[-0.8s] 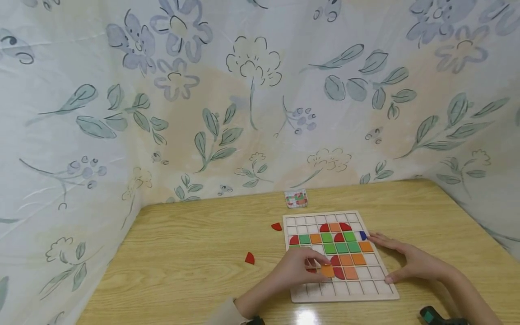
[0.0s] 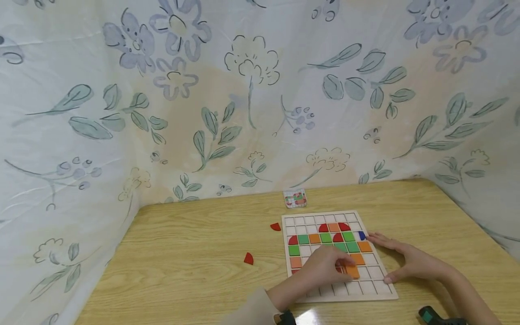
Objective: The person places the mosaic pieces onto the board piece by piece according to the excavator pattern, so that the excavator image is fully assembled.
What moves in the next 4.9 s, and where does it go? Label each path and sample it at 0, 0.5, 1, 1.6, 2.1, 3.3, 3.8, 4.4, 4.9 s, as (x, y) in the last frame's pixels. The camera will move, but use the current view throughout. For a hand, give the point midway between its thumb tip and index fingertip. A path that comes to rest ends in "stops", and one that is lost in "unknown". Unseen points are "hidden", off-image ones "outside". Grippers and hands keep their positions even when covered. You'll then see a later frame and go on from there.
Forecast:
orange square tile: (352, 272) (359, 271) stops
red quarter-circle tile: (249, 258) (249, 258) (249, 258) (249, 258) hidden (251, 254) (258, 254) (279, 245) (313, 242)
left hand: (359, 275) (364, 275) (368, 276) (357, 273) (287, 262) (258, 256) (263, 255) (285, 247) (320, 243)

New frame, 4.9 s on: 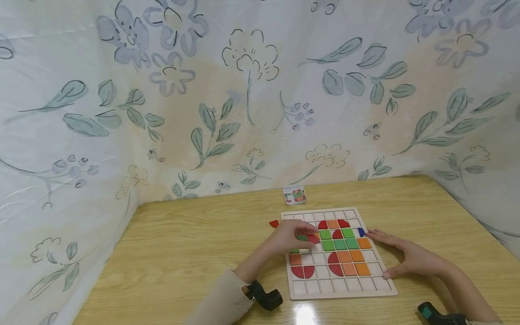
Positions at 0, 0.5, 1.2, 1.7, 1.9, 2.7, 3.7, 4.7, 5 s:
red quarter-circle tile: (313, 239) (358, 246) (369, 254) stops
left hand: (320, 241) (366, 249) (377, 257) (378, 256) (371, 251) (289, 221) (281, 229) (278, 231) (278, 232)

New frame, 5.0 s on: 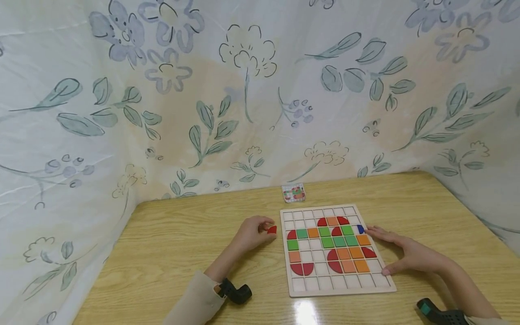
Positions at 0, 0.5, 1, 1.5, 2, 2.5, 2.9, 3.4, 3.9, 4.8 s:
red quarter-circle tile: (271, 230) (272, 231) (271, 232) (266, 231) (271, 231) (270, 232) (271, 232) (317, 239) (369, 260) (374, 263)
left hand: (277, 230) (276, 231) (275, 234) (275, 232) (274, 231) (274, 231) (276, 230) (324, 243) (377, 266) (385, 268)

